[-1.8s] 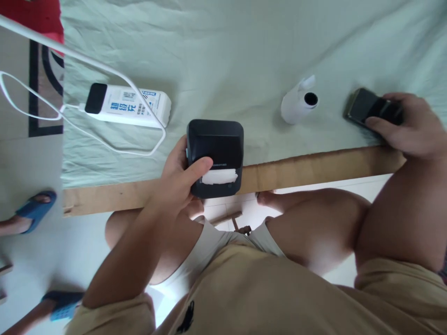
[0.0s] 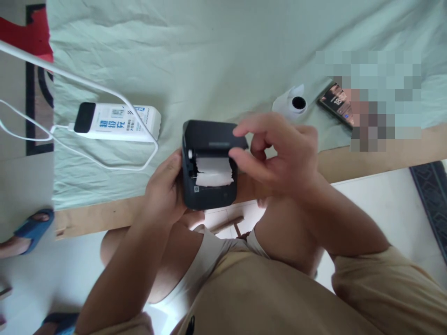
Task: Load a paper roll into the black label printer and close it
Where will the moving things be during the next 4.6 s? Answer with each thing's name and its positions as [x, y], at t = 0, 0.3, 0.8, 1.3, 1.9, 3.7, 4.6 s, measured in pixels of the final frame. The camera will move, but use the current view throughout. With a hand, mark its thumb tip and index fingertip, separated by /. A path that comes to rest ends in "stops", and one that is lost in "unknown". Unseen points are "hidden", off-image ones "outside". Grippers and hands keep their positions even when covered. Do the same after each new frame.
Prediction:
white paper roll with narrow core: [213, 169] [213, 169] [214, 168] [259, 126] [252, 128] hidden [253, 126]
white paper roll with wide black core: [291, 105] [291, 105] [291, 105] [291, 105] [291, 105] hidden [210, 173]
left hand: [185, 148]/[193, 157] [195, 153]/[206, 150] [194, 159]/[205, 151] [189, 157]/[201, 155] [191, 158]/[200, 156] [197, 162]/[204, 155] [209, 183]/[200, 154]
right hand: [230, 147]/[228, 142] [234, 130]/[235, 133] [222, 162]/[216, 152] [263, 131]/[250, 100] [246, 140]/[242, 112] unknown

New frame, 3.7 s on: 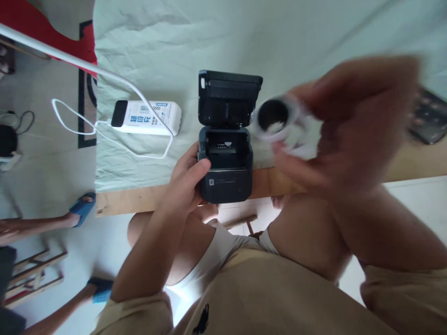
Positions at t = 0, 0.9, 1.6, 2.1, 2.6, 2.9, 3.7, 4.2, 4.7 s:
black label printer: [226, 162] [224, 162] [222, 163] [227, 160] [229, 161] [229, 163] [234, 164] [233, 157] [238, 159]
left hand: [212, 153]/[219, 147] [223, 175]/[215, 146] [224, 158]/[218, 153] [214, 148]/[221, 134] unknown

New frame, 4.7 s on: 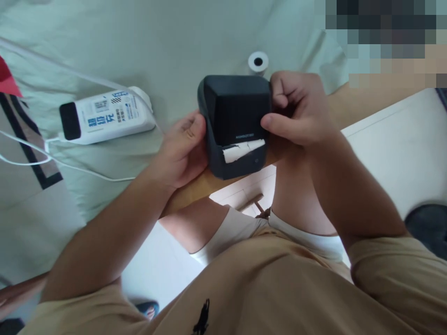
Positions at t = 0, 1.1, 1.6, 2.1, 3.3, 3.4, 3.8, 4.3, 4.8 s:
black label printer: [235, 126] [229, 118] [229, 123] [229, 120] [225, 119] [224, 118] [223, 124] stops
white paper roll with narrow core: [258, 64] hidden hidden hidden [267, 76] [278, 60] [240, 103] [238, 100] [233, 106]
white paper roll with wide black core: hidden [235, 121] [236, 131] hidden [291, 39] stops
left hand: [206, 107]/[226, 108] [198, 100]/[226, 104] [209, 106]/[224, 118] [207, 106]/[223, 115] [214, 115]/[219, 110] [213, 113]/[219, 110] [215, 111]/[217, 110] [217, 119]/[219, 106] [217, 117]/[220, 109]
right hand: [248, 124]/[290, 108] [263, 57]/[282, 70] [250, 125]/[231, 92] unknown

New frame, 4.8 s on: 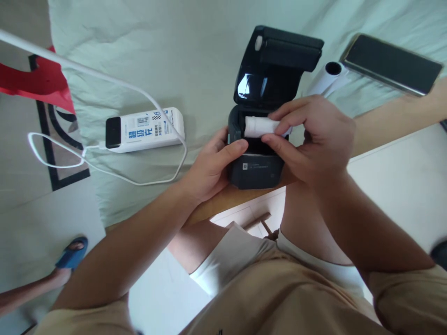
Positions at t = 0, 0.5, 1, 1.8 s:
white paper roll with narrow core: [265, 128] [264, 130] [262, 147] hidden
left hand: [255, 137]/[252, 129] [256, 137]/[253, 130] [256, 140]/[251, 133] [260, 151]/[250, 126]
right hand: [261, 132]/[274, 136] [265, 133]/[267, 127] [265, 166]/[268, 175] [275, 142]/[268, 105]

